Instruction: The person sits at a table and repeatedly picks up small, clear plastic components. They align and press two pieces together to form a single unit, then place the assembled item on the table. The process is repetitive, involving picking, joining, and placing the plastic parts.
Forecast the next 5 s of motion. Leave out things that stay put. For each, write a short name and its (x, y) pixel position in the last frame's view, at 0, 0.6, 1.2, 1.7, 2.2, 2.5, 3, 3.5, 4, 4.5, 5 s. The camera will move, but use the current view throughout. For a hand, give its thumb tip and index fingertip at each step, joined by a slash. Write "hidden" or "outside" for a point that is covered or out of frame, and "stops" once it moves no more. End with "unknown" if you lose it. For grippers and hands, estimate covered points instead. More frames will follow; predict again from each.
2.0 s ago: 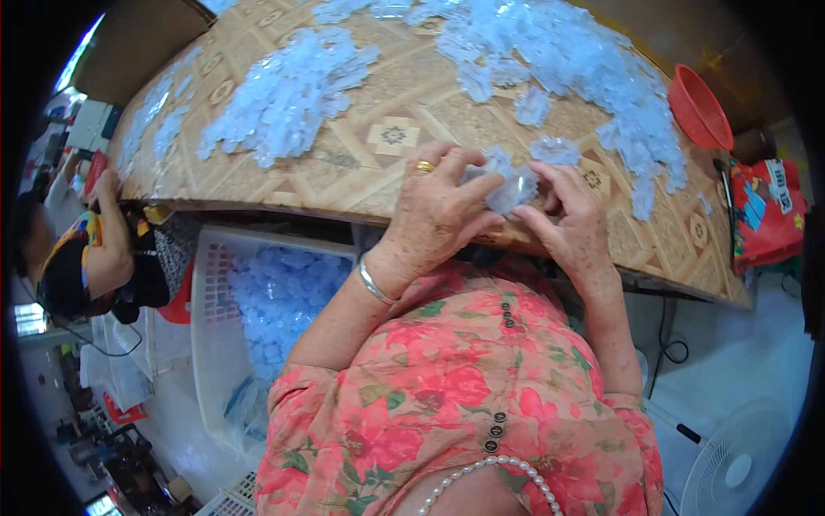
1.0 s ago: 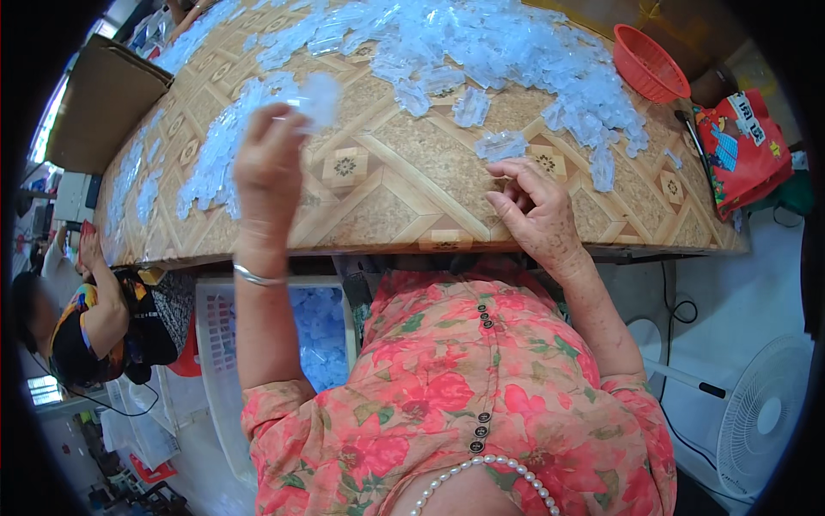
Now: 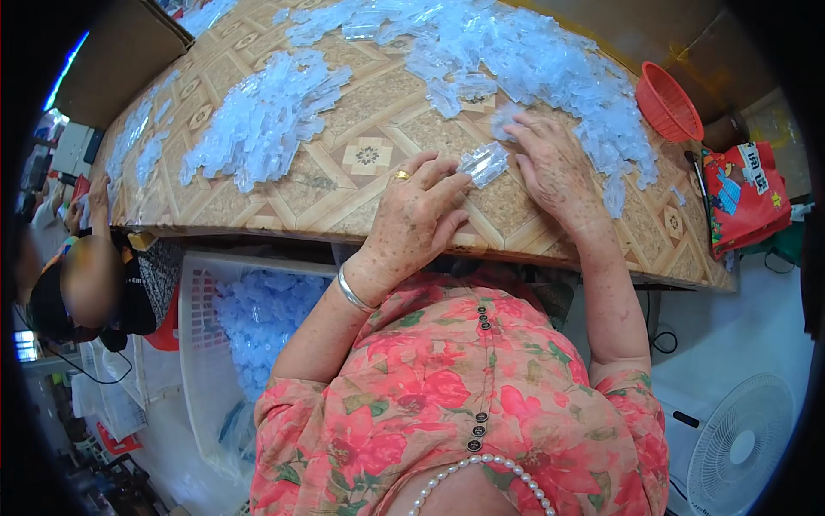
clear plastic shell half: (482, 164) (483, 159) (450, 140) (380, 117) hidden hidden hidden hidden hidden hidden hidden
clear plastic shell half: (507, 123) (509, 187) (495, 164) (419, 119) hidden hidden hidden hidden hidden hidden hidden
bunch of clear plastic parts: hidden hidden hidden (326, 20) (326, 20) (326, 20) (321, 41) (351, 32) (412, 30) (402, 23) (409, 37)
left hand: (456, 215)/(468, 177) (469, 218)/(488, 181) (475, 192)/(473, 177) (396, 150)/(400, 143) (248, 108)/(250, 88) (299, 31)/(289, 18) (316, 35)/(293, 17) (346, 12)/(314, 15) (415, 10)/(370, 9) outside (412, 6)/(378, 12)
right hand: (522, 154)/(512, 128) (542, 195)/(541, 169) (539, 201)/(540, 175) (536, 205)/(538, 178) (533, 213)/(534, 188) (536, 219)/(536, 197) (539, 231)/(541, 219) (533, 227)/(535, 214) (529, 220)/(532, 206) (527, 227)/(530, 212) (527, 227)/(531, 211)

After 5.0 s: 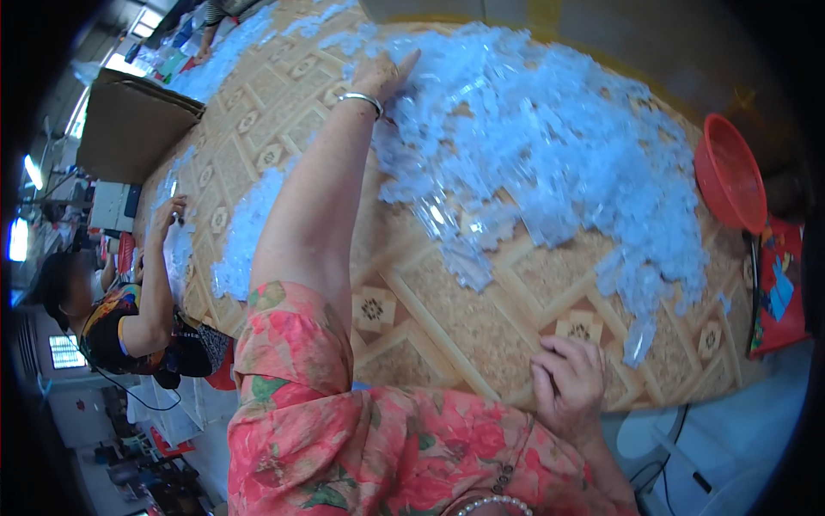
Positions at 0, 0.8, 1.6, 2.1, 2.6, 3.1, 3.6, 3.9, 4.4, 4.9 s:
clear plastic shell half: hidden hidden (457, 305) (435, 338) (434, 322) (429, 318) (439, 313) (445, 313) (450, 324) (435, 328)
clear plastic shell half: hidden hidden (488, 318) (490, 317) (500, 329) (501, 327) (503, 333) (518, 330) (523, 331) (523, 343)
bunch of clear plastic parts: (425, 90) (485, 131) hidden hidden hidden hidden hidden hidden hidden hidden
left hand: (419, 54)/(386, 62) (481, 121)/(453, 106) (458, 313)/(450, 268) (451, 358)/(426, 317) (439, 331)/(395, 286) (430, 330)/(405, 283) (431, 329)/(410, 284) (441, 329)/(426, 292) (450, 342)/(440, 309) (443, 345)/(429, 316)
right hand: (537, 368)/(541, 357) (494, 335)/(488, 304) (574, 329)/(583, 307) (499, 350)/(502, 332) (508, 360)/(514, 338) (521, 351)/(527, 323) (512, 353)/(515, 323) (521, 352)/(533, 334) (520, 354)/(538, 335) (550, 348)/(544, 357)

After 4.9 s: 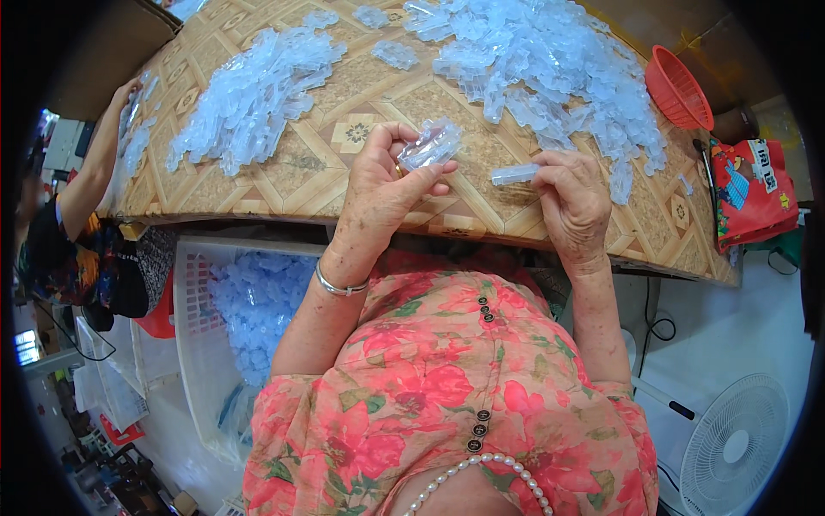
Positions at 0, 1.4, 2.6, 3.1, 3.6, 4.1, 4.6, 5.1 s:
clear plastic shell half: (429, 146) (500, 179) (507, 191) (510, 190) (510, 194) (514, 185) (486, 181) (488, 175)
clear plastic shell half: (516, 174) (512, 178) (513, 192) (516, 191) (516, 195) (518, 188) (487, 184) (489, 179)
left hand: (438, 163)/(422, 136) (474, 174)/(484, 164) (496, 201)/(505, 154) (501, 203)/(507, 148) (500, 208)/(507, 150) (512, 220)/(515, 158) (472, 190)/(479, 163) (479, 188)/(476, 161)
right hand: (542, 181)/(541, 179) (495, 213)/(526, 136) (494, 224)/(523, 147) (497, 220)/(530, 149) (493, 224)/(530, 156) (489, 210)/(542, 147) (498, 198)/(504, 169) (621, 161)/(629, 143)

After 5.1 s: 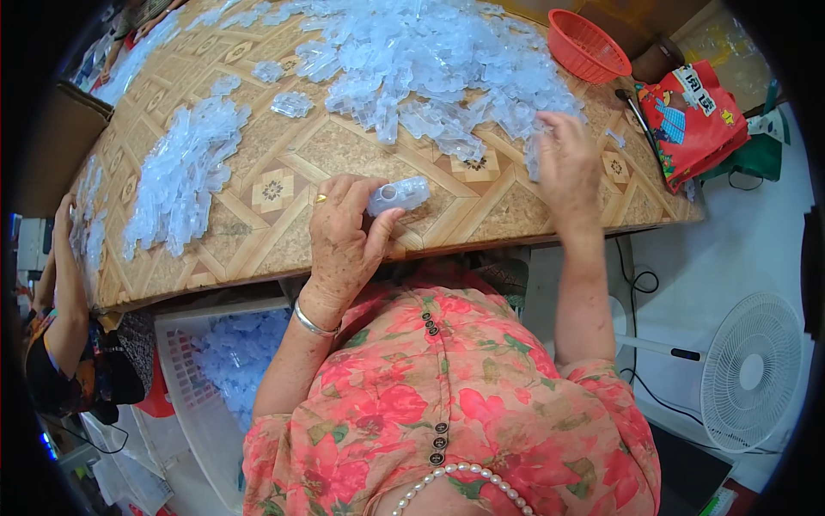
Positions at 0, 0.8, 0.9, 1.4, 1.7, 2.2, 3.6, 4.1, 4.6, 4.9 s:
clear plastic shell half: (398, 196) (397, 196) (396, 194) (399, 196) (398, 196) (400, 197) (403, 202) (407, 202) (367, 216) (213, 350)
clear plastic shell half: (401, 199) (400, 199) (399, 196) (402, 198) (402, 198) (403, 198) (406, 205) (410, 204) (370, 219) (215, 353)
tiny clear plastic insert: hidden (570, 161) (571, 168) (496, 170) hidden hidden hidden hidden hidden hidden
left hand: (393, 210)/(382, 186) (390, 210)/(380, 181) (391, 212)/(380, 181) (393, 214)/(380, 184) (395, 213)/(386, 183) (391, 213)/(388, 180) (390, 185)/(398, 178) (390, 180)/(398, 177) (351, 232)/(353, 201) (195, 343)/(180, 316)
right hand: (533, 138)/(535, 118) (571, 156)/(572, 149) (571, 165)/(570, 156) (499, 176)/(495, 156) (409, 203)/(398, 180) (397, 196)/(397, 182) (392, 184)/(397, 180) (386, 184)/(395, 180) (420, 177)/(413, 168) (471, 159)/(478, 140)

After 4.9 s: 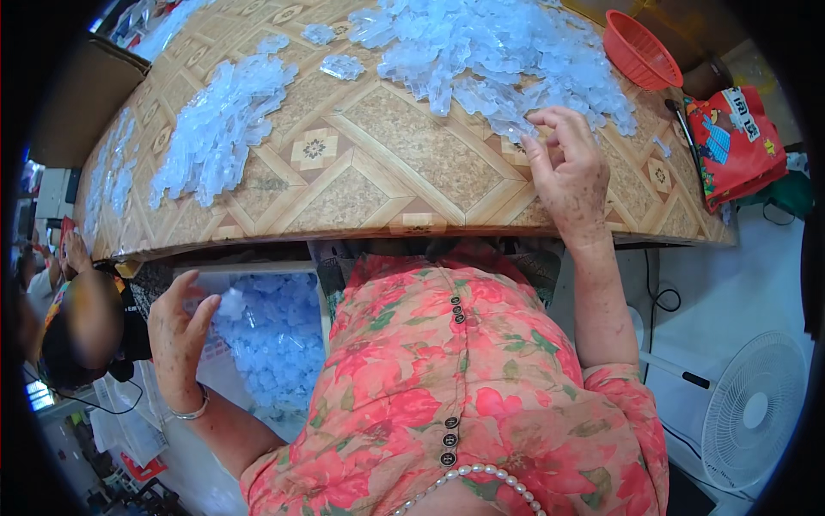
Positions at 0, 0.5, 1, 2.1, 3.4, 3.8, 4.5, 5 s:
clear plastic shell half: (513, 128) (472, 149) (443, 155) (436, 153) (438, 155) (439, 159) (429, 149) (425, 144)
clear plastic shell half: hidden hidden (473, 102) (504, 160) (464, 158) (504, 137) (497, 158) (464, 182)
left hand: (214, 296)/(202, 268) (397, 210)/(390, 160) (448, 182)/(430, 132) (429, 176)/(412, 148) (434, 181)/(417, 153) (429, 178)/(415, 154) (423, 171)/(404, 150) (424, 166)/(406, 140)
right hand: (522, 143)/(531, 125) (472, 198)/(482, 170) (482, 131)/(480, 104) (506, 178)/(524, 140) (462, 181)/(476, 137) (514, 144)/(503, 126) (523, 155)/(512, 148) (487, 162)/(479, 140)

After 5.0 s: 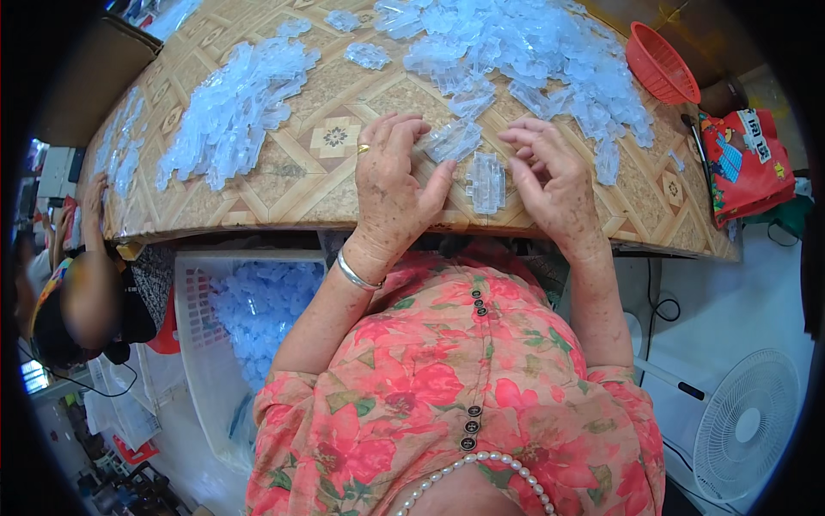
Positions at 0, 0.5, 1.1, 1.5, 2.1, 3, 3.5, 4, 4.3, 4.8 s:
clear plastic shell half: (451, 141) (458, 138) (294, 121) stops
clear plastic shell half: (486, 182) (485, 169) (324, 129) stops
clear plastic shell half: (472, 99) (472, 99) (472, 99) (480, 99) (470, 162) (464, 155) (463, 154) (462, 155) (464, 155) (442, 135)
clear plastic shell half: hidden hidden hidden (535, 98) (529, 98) (540, 145) (520, 165) (502, 165) (505, 163) (528, 145)
left hand: (446, 162)/(431, 134) (480, 189)/(475, 154) (340, 150)/(323, 119) (455, 123)/(456, 93) (452, 185)/(445, 151) (452, 182)/(436, 152) (450, 181)/(434, 152) (453, 182)/(435, 155) (456, 179)/(438, 143) (438, 159)/(419, 131)
right hand: (511, 164)/(505, 141) (498, 161)/(493, 136) (492, 168)/(494, 137) (502, 166)/(503, 135) (538, 137)/(539, 105) (557, 155)/(557, 127) (546, 190)/(547, 154) (505, 191)/(522, 156) (504, 173)/(532, 137) (533, 181)/(544, 143)

